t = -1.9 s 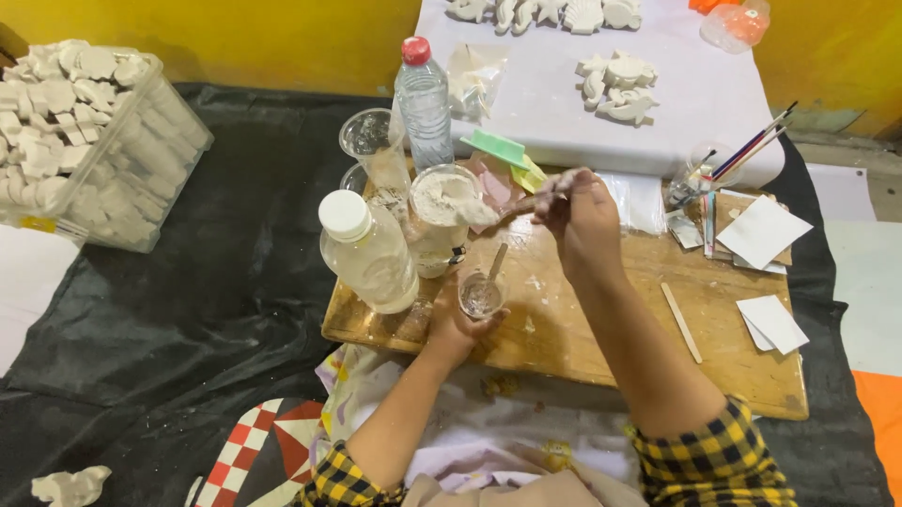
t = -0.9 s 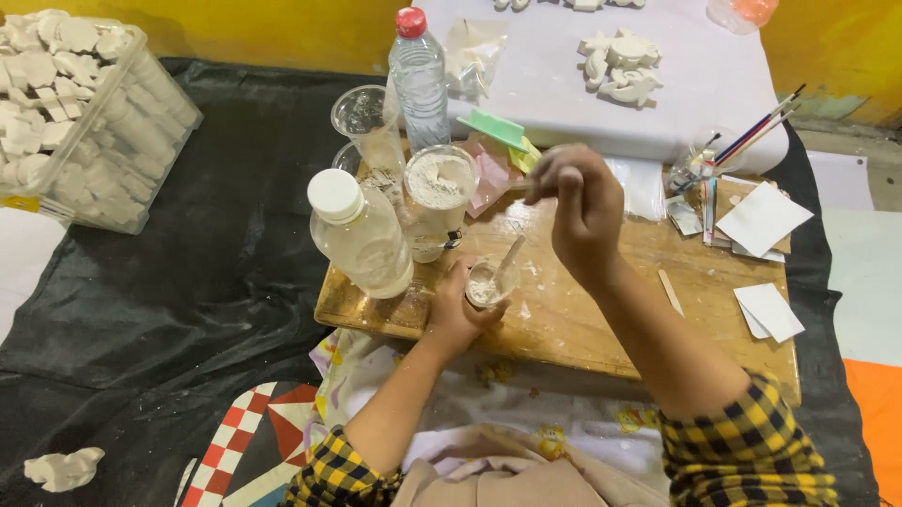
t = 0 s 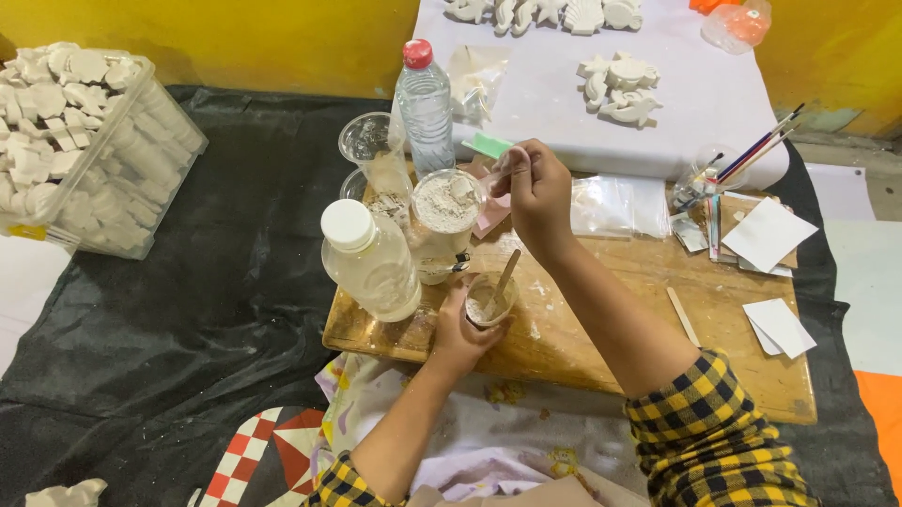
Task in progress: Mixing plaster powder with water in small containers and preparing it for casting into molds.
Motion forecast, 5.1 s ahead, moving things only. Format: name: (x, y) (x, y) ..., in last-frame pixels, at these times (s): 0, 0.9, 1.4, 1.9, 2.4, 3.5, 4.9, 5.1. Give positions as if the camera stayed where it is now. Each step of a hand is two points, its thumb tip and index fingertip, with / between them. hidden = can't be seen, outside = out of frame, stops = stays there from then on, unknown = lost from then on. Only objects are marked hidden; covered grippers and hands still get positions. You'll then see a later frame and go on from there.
clear plastic spoon: (482, 183) (500, 180) (523, 273) (520, 244) (461, 206) (501, 207) (482, 188) (482, 188)
wooden craft stick: (505, 276) (503, 274) (507, 261) (504, 274) (498, 279) (502, 270) (501, 273) (527, 286)
right hand: (520, 148)/(505, 172) (574, 150)/(549, 169) (579, 244)/(559, 264) (562, 261)/(546, 261) (480, 199)/(484, 211) (593, 156)/(566, 178) (492, 193)/(505, 165) (535, 261)/(546, 264)

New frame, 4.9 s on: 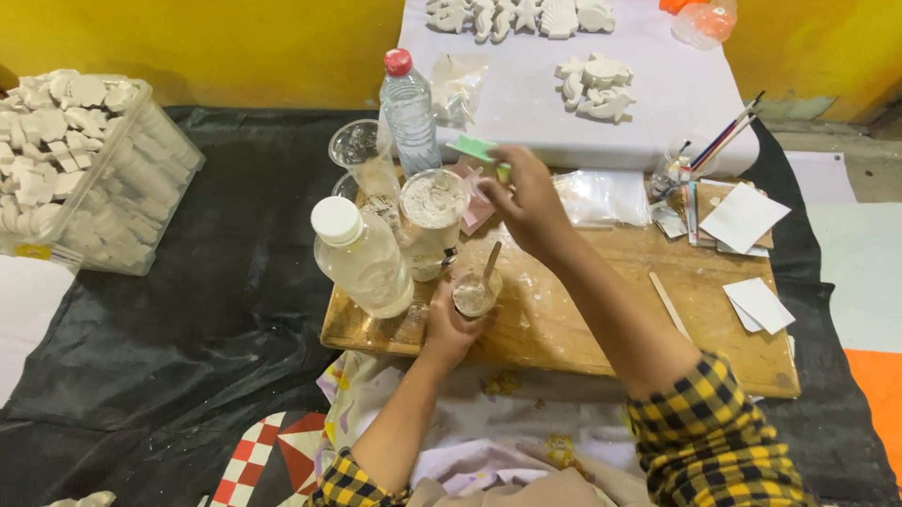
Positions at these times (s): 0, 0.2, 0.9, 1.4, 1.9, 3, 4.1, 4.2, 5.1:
small clear mixing cup: (474, 294) (491, 300) (538, 316) (534, 312) (525, 306) stops
wooden craft stick: (490, 263) (514, 272) (557, 306) (559, 294) (473, 244) hidden hidden hidden hidden
wide clear water bottle: (366, 265) (366, 265) (366, 265) (366, 265) (366, 265) (366, 265) (368, 295) (377, 310) (481, 327)
white bottle cap: (335, 218) (335, 218) (335, 218) (335, 218) (335, 218) (335, 218) (440, 337) (452, 362) (487, 411)
left hand: (505, 313)/(473, 276) (514, 315)/(486, 277) (564, 344)/(530, 297) (541, 340)/(527, 295) (544, 333)/(513, 283) (532, 340)/(491, 303) (409, 305)/(320, 273) (417, 330)/(337, 282) (483, 369)/(469, 290)
right hand: (475, 184)/(486, 158) (519, 247)/(531, 251) (569, 301)/(569, 305) (577, 291)/(576, 295) (504, 223)/(499, 218) (413, 234)/(408, 206) (443, 358)/(429, 284) (450, 382)/(440, 297) (494, 406)/(474, 352)

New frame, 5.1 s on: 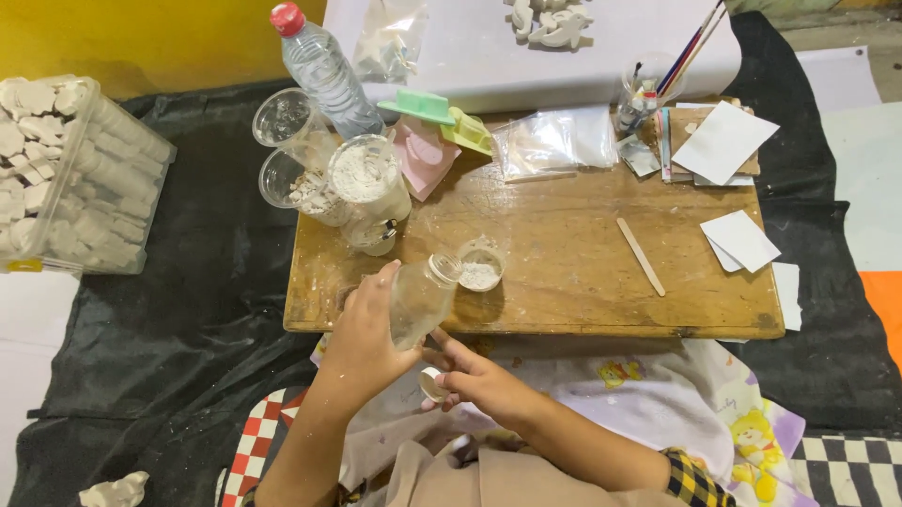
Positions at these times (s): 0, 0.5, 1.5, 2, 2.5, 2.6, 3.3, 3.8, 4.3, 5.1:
wide clear water bottle: (416, 301) (422, 297) (426, 294) (427, 294) (428, 295) (428, 294) (427, 293) (296, 288) (278, 265) (275, 262)
white bottle cap: (434, 383) (434, 382) (432, 379) (431, 379) (432, 379) (431, 379) (439, 376) (396, 277) (203, 216) (201, 232)
left hand: (422, 343)/(398, 265) (427, 339)/(408, 262) (420, 338)/(412, 259) (419, 340)/(412, 259) (418, 340)/(414, 261) (418, 339)/(413, 260) (430, 340)/(410, 257) (336, 301)/(223, 255) (315, 261)/(204, 247) (318, 266)/(190, 260)
right hand: (438, 379)/(421, 325) (439, 373)/(428, 328) (437, 365)/(425, 330) (438, 366)/(422, 333) (438, 367)/(422, 334) (438, 368)/(423, 333) (443, 367)/(432, 324) (398, 306)/(379, 264) (224, 233)/(182, 222) (379, 223)/(371, 233)

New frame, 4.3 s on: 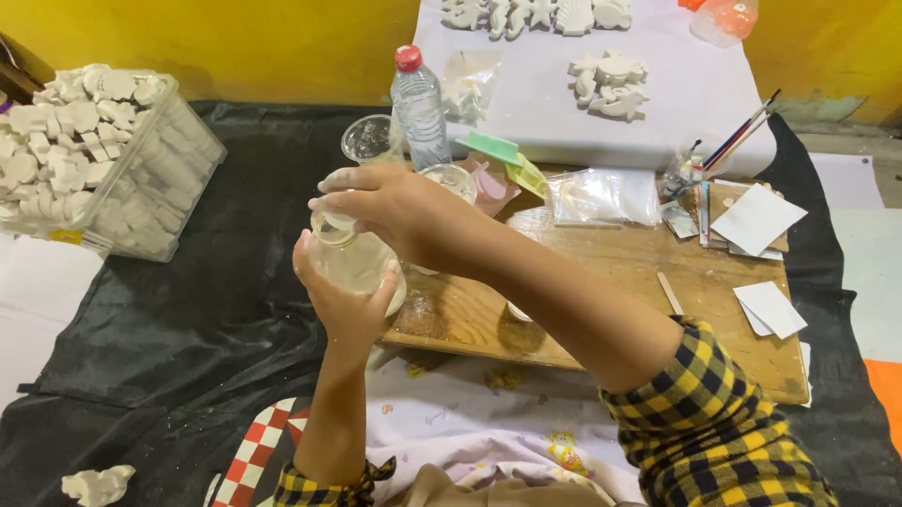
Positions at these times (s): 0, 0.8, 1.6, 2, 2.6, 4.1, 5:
white bottle cap: (333, 206) (316, 221) stops
thin metal stirrer: hidden hidden (568, 285) (540, 294) (540, 293) (534, 299) (536, 303)
left hand: (392, 265)/(306, 236) (391, 270)/(290, 246) (516, 333)/(489, 283) (534, 330)/(523, 277) (535, 324)/(520, 280) stops
right hand: (355, 222)/(328, 207) (451, 241)/(442, 249) (603, 280)/(601, 276) (569, 286)/(563, 291) (566, 272)/(562, 283) (553, 294)/(543, 291) (567, 275)/(557, 279)

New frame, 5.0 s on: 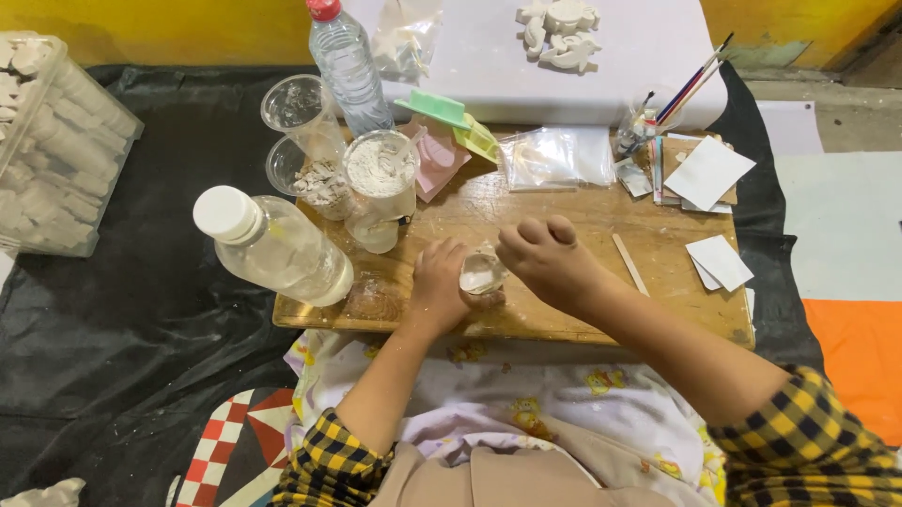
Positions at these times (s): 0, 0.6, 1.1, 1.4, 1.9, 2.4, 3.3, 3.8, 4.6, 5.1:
thin metal stirrer: (492, 279) (495, 280) (496, 267) (480, 265) (501, 277) (493, 280) (496, 273) (494, 263) (481, 266) (473, 268)
right hand: (522, 247)/(512, 252) (530, 252)/(517, 263) (529, 247)/(516, 259) (509, 252)/(501, 258) (539, 255)/(529, 265) (530, 253)/(525, 269) (535, 241)/(519, 256) (536, 241)/(522, 255) (500, 253)/(494, 269) (500, 256)/(497, 275)

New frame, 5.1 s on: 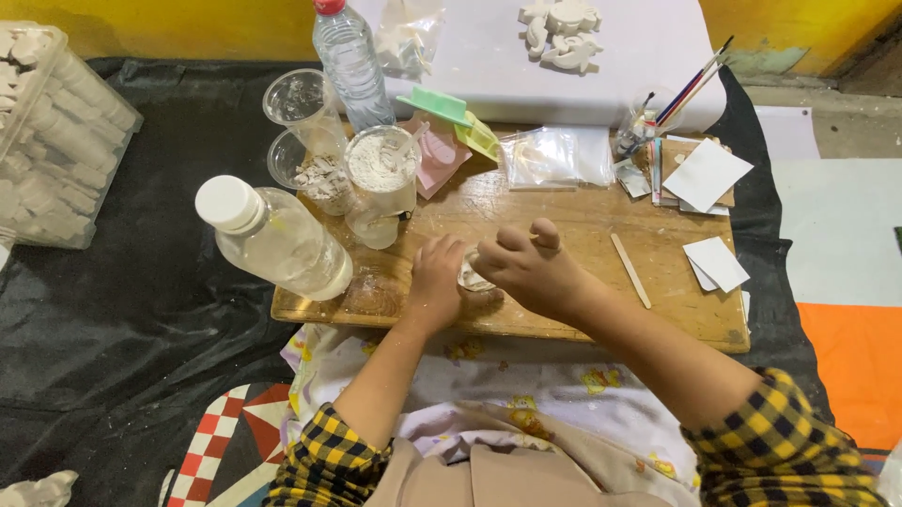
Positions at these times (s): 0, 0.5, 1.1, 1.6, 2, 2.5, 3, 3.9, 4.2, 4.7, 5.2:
clear plastic spoon: hidden hidden hidden hidden hidden hidden hidden (381, 135) (390, 134) (423, 136) (513, 188)
thin metal stirrer: (474, 265) (476, 263) (476, 257) (485, 256) (473, 258) (482, 252) (485, 256) (488, 253) (486, 253) (492, 250) (503, 245)
right hand: (501, 253)/(498, 272) (499, 255)/(495, 269) (510, 239)/(508, 254) (519, 237)/(512, 254) (510, 238)/(502, 256) (513, 235)/(507, 253) (512, 246)/(509, 249) (391, 111)/(390, 123) (424, 98)/(409, 120) (485, 101)/(459, 115) (595, 156)/(576, 169)

